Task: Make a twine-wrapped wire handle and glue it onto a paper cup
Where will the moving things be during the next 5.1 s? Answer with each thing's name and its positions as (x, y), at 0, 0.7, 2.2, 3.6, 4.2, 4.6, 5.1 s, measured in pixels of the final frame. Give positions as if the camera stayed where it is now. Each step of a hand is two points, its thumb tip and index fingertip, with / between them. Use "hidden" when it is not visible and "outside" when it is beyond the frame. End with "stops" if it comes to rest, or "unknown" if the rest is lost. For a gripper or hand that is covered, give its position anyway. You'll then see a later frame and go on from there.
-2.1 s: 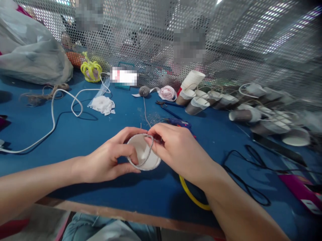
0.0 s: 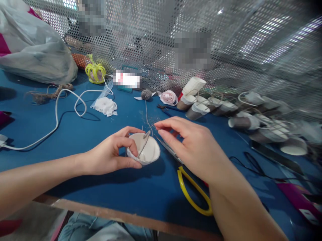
twine-wrapped paper cup with handle: (143, 149) (142, 146) (144, 153) (143, 158) (142, 158) (143, 160) (134, 148)
left hand: (142, 167)/(135, 160) (140, 161)/(134, 156) (141, 170)/(136, 166) (142, 183)/(149, 139) (143, 186)/(146, 147) (144, 188)/(147, 149) (136, 160)/(136, 130)
right hand: (160, 132)/(155, 131) (161, 128)/(166, 138) (147, 142)/(147, 143) (151, 145)/(152, 145) (148, 144)/(148, 146) (146, 144)/(148, 149) (162, 153)/(159, 163)

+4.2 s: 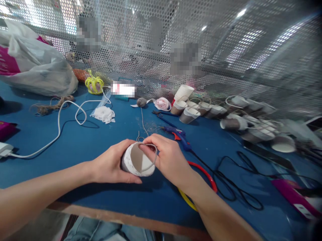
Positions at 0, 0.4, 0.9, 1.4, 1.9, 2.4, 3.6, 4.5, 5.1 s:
twine-wrapped paper cup with handle: (138, 159) (139, 162) (131, 150) (130, 147) (136, 145) (160, 115) (180, 113) stops
gray twine strand: (143, 126) (143, 126) (143, 126) (143, 126) (143, 126) (143, 126) (143, 126) (143, 134) (160, 129)
left hand: (140, 184)/(141, 148) (140, 186)/(142, 151) (132, 160)/(130, 133) (132, 159)/(128, 130) (138, 162)/(135, 130) (141, 145)/(137, 127) (135, 143)/(131, 144) (166, 225)/(160, 175) outside/(213, 224)
right hand: (142, 146)/(143, 148) (140, 146)/(143, 150) (152, 151)/(151, 160) (131, 167)/(127, 157) (146, 138)/(148, 144) (170, 102)/(169, 109) (160, 128)/(165, 134) (147, 140)/(145, 142) (164, 130)/(162, 130)

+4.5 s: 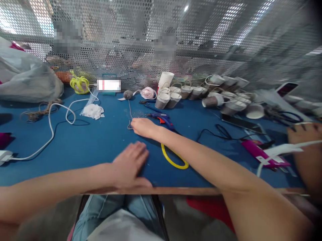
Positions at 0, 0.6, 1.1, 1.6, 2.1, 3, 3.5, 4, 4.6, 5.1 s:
red and white paper cup: hidden hidden hidden hidden hidden hidden (166, 80) (161, 78) (152, 74) (145, 120)
gray twine strand: (130, 123) (143, 115) (140, 119) (139, 120) (138, 118) (127, 127) (132, 121) (132, 121) (132, 121) (128, 129)
left hand: (152, 187)/(147, 153) (184, 198)/(188, 180) (169, 164)/(167, 151) unknown
right hand: (135, 128)/(134, 130) (147, 116)/(146, 116) (147, 115)/(146, 116) (147, 116)/(146, 117) (144, 116)/(145, 116) (130, 122)/(132, 129) (162, 72)/(163, 70) unknown

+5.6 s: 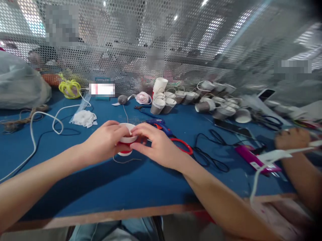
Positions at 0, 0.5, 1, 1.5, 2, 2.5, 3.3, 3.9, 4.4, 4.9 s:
red and white paper cup: (125, 139) (107, 138) (107, 139) (108, 138) (107, 139) (107, 139) (107, 137) (107, 135) stops
blue hot glue gun: (160, 125) (160, 125) (159, 122) (149, 123) (148, 133) (143, 139) (146, 138) (146, 137) (147, 132) (146, 134)
left hand: (128, 144)/(128, 140) (107, 136)/(102, 137) (110, 142)/(110, 140) (110, 136)/(111, 137) (109, 133)/(111, 136) (109, 133)/(110, 136) (108, 133)/(110, 134) (108, 132)/(110, 133) (107, 132)/(109, 131) (106, 130)/(108, 130)
right hand: (133, 143)/(133, 138) (157, 145)/(156, 143) (163, 126)/(165, 124) (144, 136)/(141, 136) (139, 142)/(140, 146) (136, 147)/(140, 152) (136, 148)/(143, 153) (138, 148)/(144, 154) (141, 140)/(144, 150) (139, 142)/(143, 151)

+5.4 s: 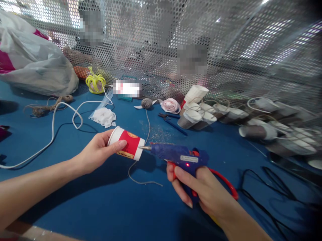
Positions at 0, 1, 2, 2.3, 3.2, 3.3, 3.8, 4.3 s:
blue hot glue gun: (182, 157) (189, 156) (188, 157) (188, 160) (187, 163) (187, 164) (189, 161) (190, 156)
right hand: (172, 166)/(171, 178) (175, 164)/(178, 180) (175, 165)/(175, 182) (176, 169)/(177, 186) (172, 171)/(176, 189) (171, 173)/(175, 189) (173, 169)/(176, 186) (176, 163)/(175, 178)

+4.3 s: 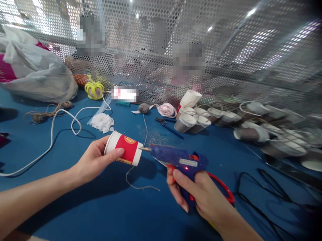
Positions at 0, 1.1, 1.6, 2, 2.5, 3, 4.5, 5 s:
red and white paper cup: (124, 149) (124, 148) (125, 149) (126, 144) (126, 140) (126, 143) (128, 151) (128, 152)
blue hot glue gun: (181, 160) (179, 166) (181, 158) (181, 148) (185, 143) (189, 152) stops
gray twine strand: (126, 178) (126, 178) (126, 178) (126, 178) (126, 178) (126, 178) (136, 143) (137, 146)
left hand: (124, 149)/(127, 145) (124, 147)/(126, 143) (124, 152)/(127, 145) (123, 152)/(125, 144) (124, 137)/(124, 135) (127, 140)/(127, 138) (131, 156)/(132, 152) (130, 158)/(127, 154)
right hand: (170, 167)/(170, 182) (167, 174)/(168, 189) (173, 163)/(171, 179) (172, 155)/(171, 163) (182, 143)/(188, 152) (140, 190)/(142, 180) (139, 137)/(143, 140) (139, 140)/(141, 140)

